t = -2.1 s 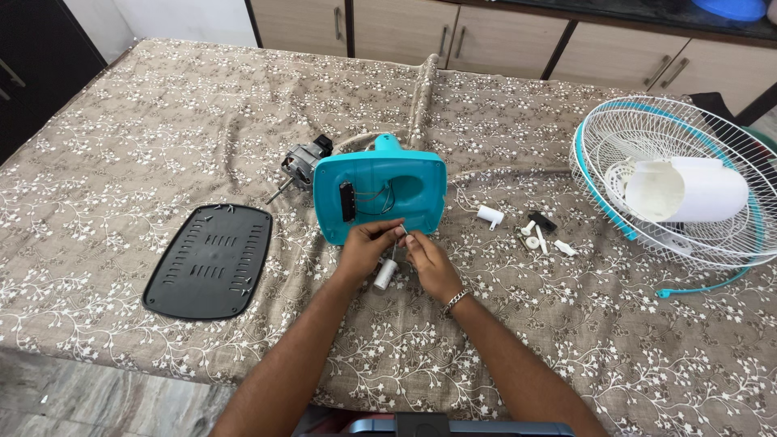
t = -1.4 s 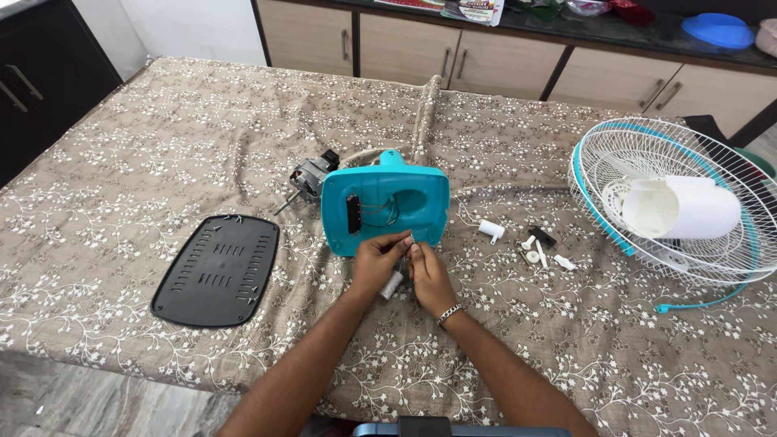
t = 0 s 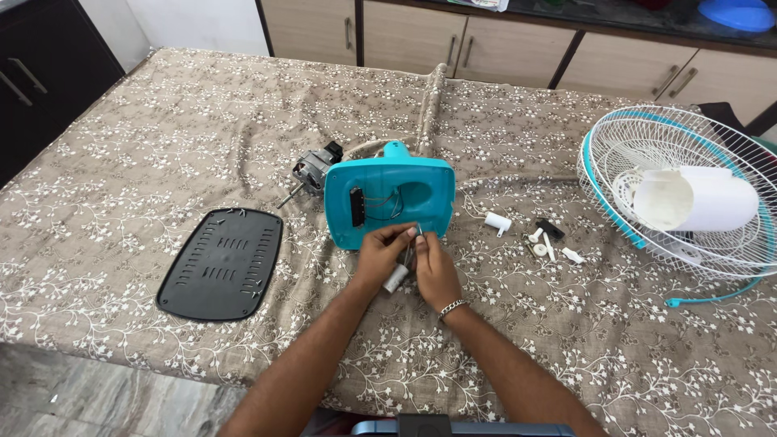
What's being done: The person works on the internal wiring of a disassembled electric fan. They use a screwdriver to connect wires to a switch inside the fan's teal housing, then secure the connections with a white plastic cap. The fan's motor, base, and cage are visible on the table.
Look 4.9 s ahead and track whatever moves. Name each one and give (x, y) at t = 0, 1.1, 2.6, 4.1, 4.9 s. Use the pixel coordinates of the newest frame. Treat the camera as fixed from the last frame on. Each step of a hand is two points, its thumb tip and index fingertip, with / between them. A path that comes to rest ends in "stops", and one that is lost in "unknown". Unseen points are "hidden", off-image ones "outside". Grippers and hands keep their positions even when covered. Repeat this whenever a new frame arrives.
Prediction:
white cylindrical capacitor with wires: (396, 278) (380, 282) hidden hidden hidden
green-handled screwdriver: (414, 256) hidden (435, 239) (430, 241) (461, 226)
left hand: (411, 234)/(414, 227) (409, 239)/(413, 235) (403, 265)/(409, 244) (400, 264)/(405, 246) (389, 256)/(382, 241)
right hand: (421, 239)/(418, 242) (452, 232)/(453, 226) (418, 252)/(425, 252) (416, 253)/(421, 252) (458, 224)/(443, 233)

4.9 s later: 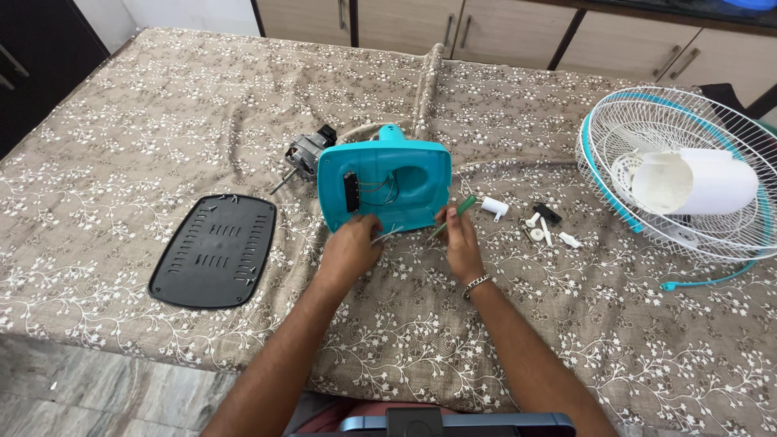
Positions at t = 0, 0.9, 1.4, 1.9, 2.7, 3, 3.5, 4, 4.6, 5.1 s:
white cylindrical capacitor with wires: hidden (412, 254) (414, 244) (412, 249) (386, 269) stops
green-handled screwdriver: (456, 214) (443, 233) (444, 240) (436, 242) (421, 246) (414, 249) stops
left hand: (384, 245)/(377, 230) (407, 236)/(391, 224) (413, 222)/(404, 219) (409, 216)/(412, 214) (404, 227)/(409, 218) stops
right hand: (454, 212)/(439, 221) (420, 229)/(431, 229) (420, 229)/(430, 234) (408, 243)/(424, 233) (422, 228)/(414, 237) (416, 234)/(407, 241) stops

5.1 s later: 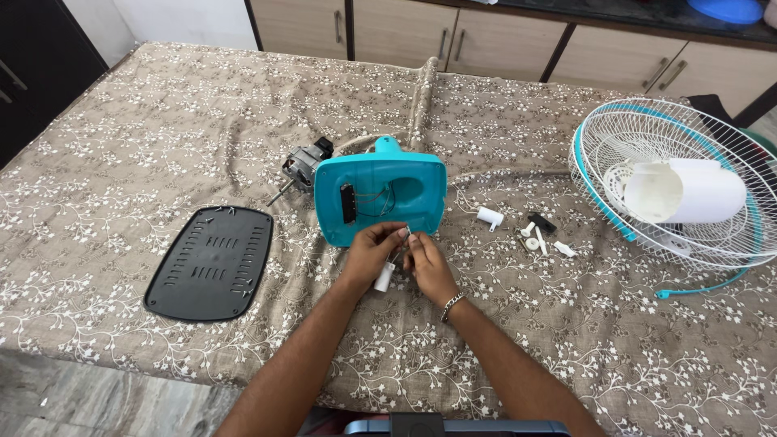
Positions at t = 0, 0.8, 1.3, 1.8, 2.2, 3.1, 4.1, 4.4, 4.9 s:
green-handled screwdriver: (409, 254) (410, 256) (410, 254) (410, 254) (425, 246) (425, 243) stops
left hand: (402, 235)/(406, 229) (402, 235)/(407, 229) (401, 233)/(405, 225) (402, 234)/(407, 228) (402, 233)/(404, 223) (401, 260)/(407, 247) (403, 262)/(402, 235) (402, 260)/(401, 238) (402, 260)/(402, 242)
right hand: (413, 238)/(405, 248) (411, 238)/(402, 248) (413, 238)/(405, 248) (412, 238)/(404, 248) (431, 227)/(422, 240) (433, 231)/(424, 218) (413, 250)/(418, 241) (411, 250)/(418, 242) (410, 252)/(420, 250)

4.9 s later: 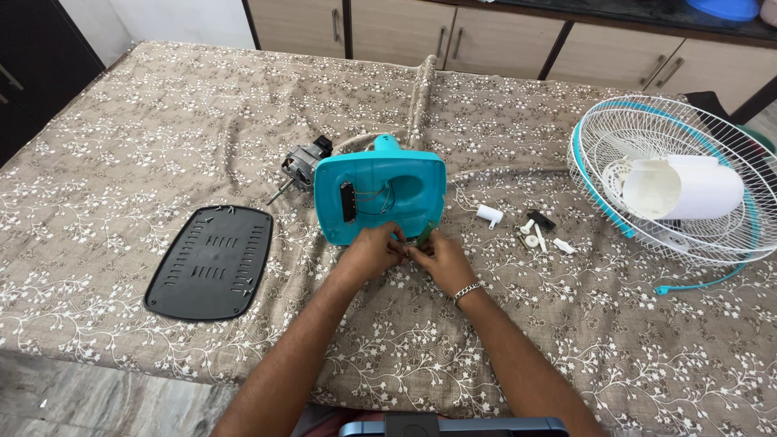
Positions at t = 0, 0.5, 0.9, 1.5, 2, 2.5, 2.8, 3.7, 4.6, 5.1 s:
white cylindrical capacitor with wires: hidden hidden hidden (431, 253) (423, 279) hidden hidden hidden hidden hidden
green-handled screwdriver: (424, 235) (439, 230) (456, 211) (450, 217) (444, 222) stops
left hand: (401, 258)/(401, 240) (402, 259)/(399, 242) (401, 259)/(404, 245) (404, 231)/(397, 210) (395, 235)/(385, 212) (398, 238)/(388, 212) (400, 239)/(402, 227) (396, 244)/(399, 228) (397, 245)/(394, 245) (399, 235)/(394, 234)
right hand: (409, 249)/(419, 247) (422, 243)/(428, 241) (453, 226)/(457, 216) (441, 222)/(426, 219) (417, 237)/(408, 241) (408, 240)/(403, 237) (411, 242)/(408, 239) (413, 240)/(409, 237) (411, 252)/(408, 245) (410, 238)/(407, 235)

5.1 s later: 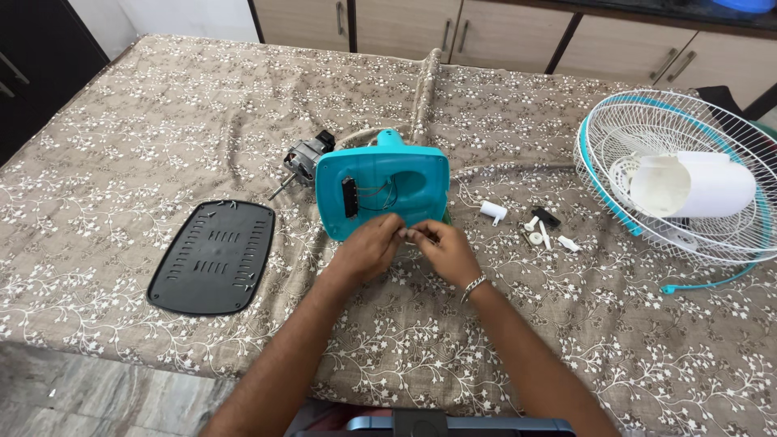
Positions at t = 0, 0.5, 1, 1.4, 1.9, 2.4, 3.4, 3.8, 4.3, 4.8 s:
left hand: (402, 233)/(397, 231) (388, 215)/(387, 223) (392, 237)/(399, 227) (395, 230)/(391, 230) (397, 238)/(399, 227) (394, 232)/(391, 233) (392, 232)/(389, 234) (393, 240)/(396, 224) (393, 235)/(389, 232) (395, 241)/(396, 226)
right hand: (413, 235)/(410, 233) (400, 218)/(398, 221) (411, 231)/(408, 235) (405, 236)/(410, 232) (412, 232)/(408, 238) (404, 240)/(408, 233) (405, 240)/(404, 231) (407, 232)/(402, 231) (401, 240)/(405, 233) (407, 234)/(405, 234)

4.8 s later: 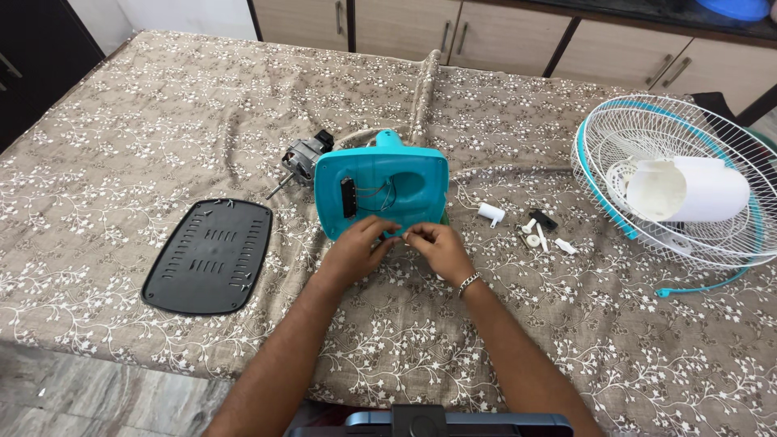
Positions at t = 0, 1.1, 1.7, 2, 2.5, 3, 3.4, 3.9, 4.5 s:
left hand: (395, 243)/(396, 228) (391, 237)/(387, 244) (392, 239)/(392, 229) (391, 237)/(389, 233) (390, 243)/(394, 228) (391, 239)/(389, 235) (392, 241)/(392, 231) (392, 241)/(393, 233) (384, 227)/(387, 224)

